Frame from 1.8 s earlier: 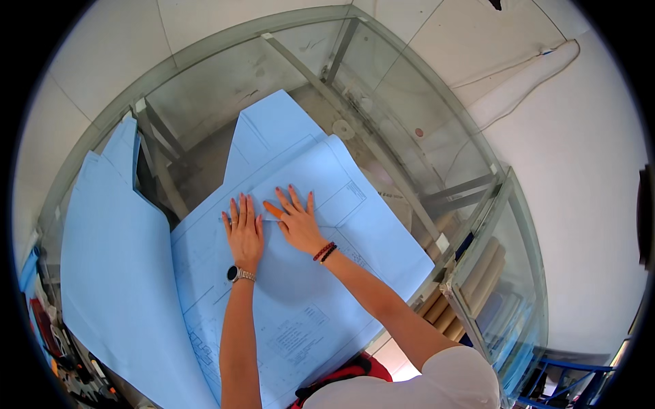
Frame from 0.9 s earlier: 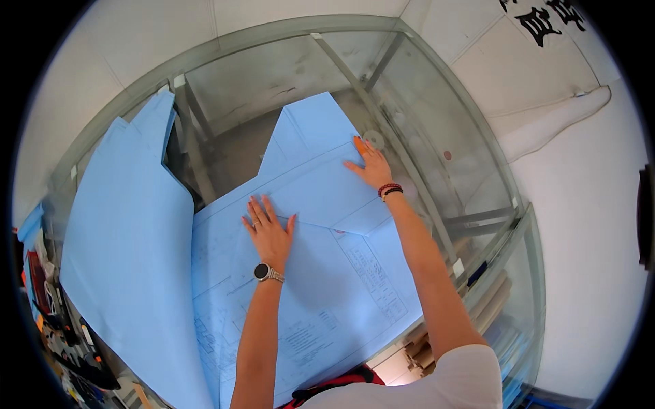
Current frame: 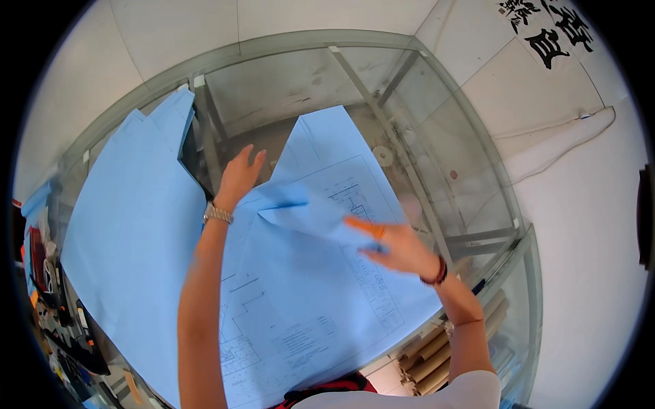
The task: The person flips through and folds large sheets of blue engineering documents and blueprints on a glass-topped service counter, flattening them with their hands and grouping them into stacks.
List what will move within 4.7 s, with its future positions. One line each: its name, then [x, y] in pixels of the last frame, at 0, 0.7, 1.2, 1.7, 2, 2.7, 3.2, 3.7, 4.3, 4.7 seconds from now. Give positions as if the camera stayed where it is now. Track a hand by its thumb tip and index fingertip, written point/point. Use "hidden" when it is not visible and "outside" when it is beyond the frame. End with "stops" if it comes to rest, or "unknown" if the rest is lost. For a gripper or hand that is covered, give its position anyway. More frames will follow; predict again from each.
blue blueprint sheet: [312, 281] [309, 288] [298, 304] [298, 300] [307, 289] [311, 293] [309, 290] [308, 298] [303, 291] [294, 303]
blue floor plan sheet: [131, 235] [131, 235] [131, 235] [131, 235] [131, 235] [131, 235] [131, 235] [131, 235] [131, 235] [138, 256]
left hand: [264, 156]/[249, 146] [279, 203]/[279, 189] [251, 276]/[257, 274] [278, 256]/[283, 233] [298, 225]/[301, 192] [291, 229]/[297, 195] [292, 229]/[296, 195] [292, 227]/[298, 198] [255, 214]/[239, 189] [183, 363]/[163, 357]
right hand: [365, 252]/[345, 221] [337, 368]/[300, 339] [301, 176]/[277, 151] [318, 187]/[309, 173] [316, 221]/[306, 198] [308, 216]/[303, 195] [308, 216]/[304, 195] [304, 193]/[307, 171] [363, 195]/[371, 174] [394, 322]/[394, 284]

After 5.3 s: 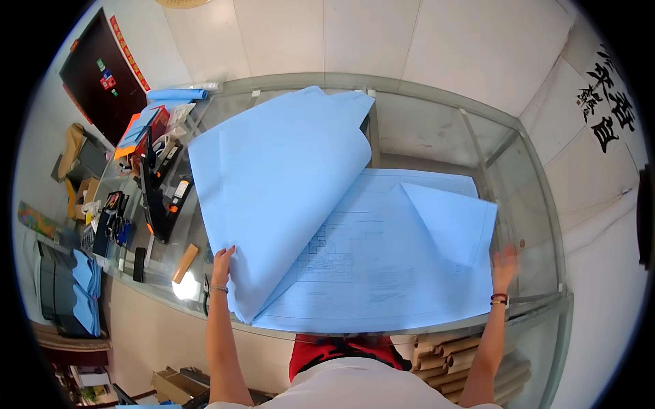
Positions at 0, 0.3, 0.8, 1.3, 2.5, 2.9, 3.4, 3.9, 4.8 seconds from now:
blue floor plan sheet: [271, 184] [286, 178] [298, 178] [433, 231] [394, 248] [404, 246] [403, 258] [412, 256] [412, 254]
left hand: [232, 247]/[229, 249] [239, 211]/[244, 214] [254, 195]/[250, 192] [349, 306]/[361, 296] [409, 216]/[394, 195] [430, 206]/[415, 185] [416, 201]/[408, 186] [416, 198]/[413, 183] [422, 202]/[419, 185]
right hand: [496, 254]/[508, 245] [461, 297]/[473, 287] [443, 315]/[452, 305] [487, 287]/[474, 277] [477, 255]/[489, 242] [427, 170]/[420, 163] [429, 200]/[428, 190] [423, 208]/[425, 193] [424, 193]/[426, 183]

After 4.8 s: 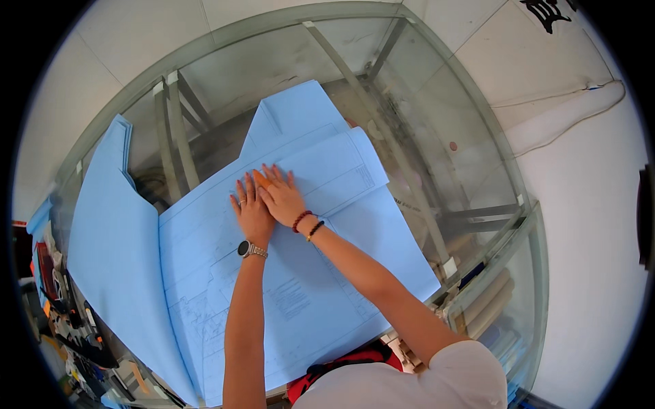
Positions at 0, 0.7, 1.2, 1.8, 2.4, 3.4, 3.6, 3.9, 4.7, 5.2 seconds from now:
blue floor plan sheet: [292, 266] [286, 263] [279, 266] [290, 279] [284, 282] [280, 283] [284, 282] stops
left hand: [270, 196]/[255, 177] [285, 203]/[249, 174] [258, 175]/[224, 167] [253, 170]/[243, 152] [215, 225]/[224, 220] [203, 229]/[214, 224] [198, 225]/[211, 224] [277, 187]/[283, 166] [273, 192]/[267, 166] [278, 194]/[265, 167]
right hand: [262, 191]/[261, 171] [333, 147]/[340, 116] [342, 152]/[334, 122] [260, 322]/[231, 304] [334, 125]/[326, 103] [293, 199]/[291, 195] [288, 206]/[287, 202] [288, 206]/[287, 202] [292, 205]/[288, 199] [292, 204]/[285, 196]

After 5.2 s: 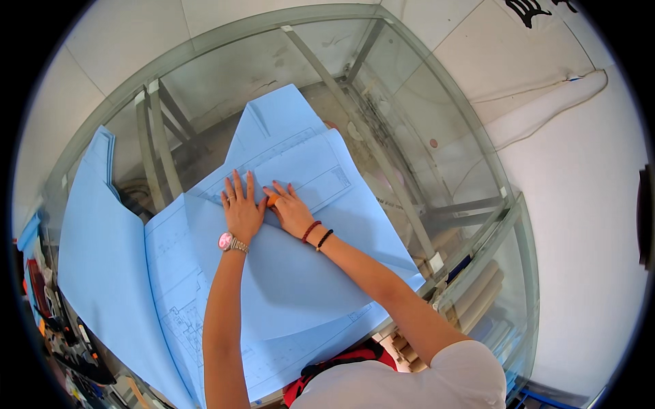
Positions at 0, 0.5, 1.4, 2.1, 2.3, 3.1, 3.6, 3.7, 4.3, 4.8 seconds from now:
blue floor plan sheet: [276, 286] [276, 286] [276, 286] [271, 290] [276, 283] [271, 283] [268, 286] [272, 285] [270, 286] [262, 285]
left hand: [263, 198]/[249, 172] [270, 203]/[248, 174] [279, 203]/[234, 173] [242, 174]/[235, 158] [249, 176]/[239, 155] [205, 246]/[217, 243] [194, 232]/[206, 225] [202, 186]/[209, 171] [235, 164]/[216, 147] [247, 196]/[255, 191]
right hand: [277, 208]/[270, 200] [258, 188]/[254, 167] [315, 154]/[321, 124] [294, 299]/[273, 287] [286, 322]/[264, 313] [281, 153]/[278, 126] [301, 192]/[301, 179] [296, 254]/[303, 236] [252, 309]/[249, 307] [244, 289]/[232, 276]

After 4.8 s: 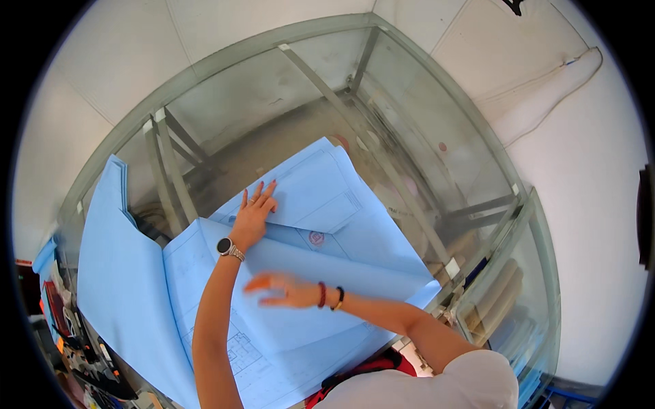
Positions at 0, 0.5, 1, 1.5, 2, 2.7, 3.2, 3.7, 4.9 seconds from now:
left hand: [262, 216]/[269, 211] [277, 220]/[282, 195] [302, 223]/[281, 188] [297, 221]/[255, 193] [238, 239]/[204, 222] [185, 390]/[196, 395] [165, 383]/[173, 386] [136, 351]/[138, 351] [238, 380]/[211, 373]
right hand: [262, 305]/[250, 294] [302, 211]/[305, 186] [293, 203]/[293, 181] [326, 162]/[333, 142] [360, 200]/[364, 178] [346, 335]/[343, 316] [355, 306]/[356, 283] [374, 348]/[374, 332] [428, 300]/[406, 285]

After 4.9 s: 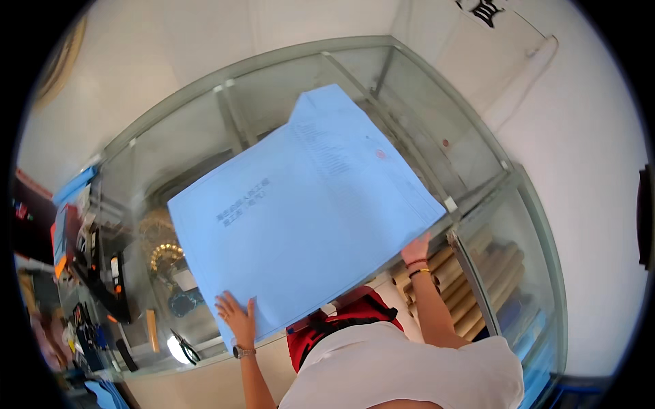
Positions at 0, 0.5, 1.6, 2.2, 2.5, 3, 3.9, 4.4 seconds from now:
blue title cover sheet: [297, 215] [304, 213] [298, 213] [294, 222] [301, 222] [295, 232] [295, 245] [298, 222]
left hand: [250, 302]/[225, 292] [239, 300]/[215, 291] [282, 220]/[249, 214] [296, 186]/[272, 174] unknown
right hand: [429, 228]/[410, 219] [403, 235]/[400, 241] [397, 194]/[401, 184] [298, 145]/[295, 132] [352, 118]/[355, 109] [334, 263]/[331, 256] [319, 266]/[304, 253] [330, 160]/[330, 143]

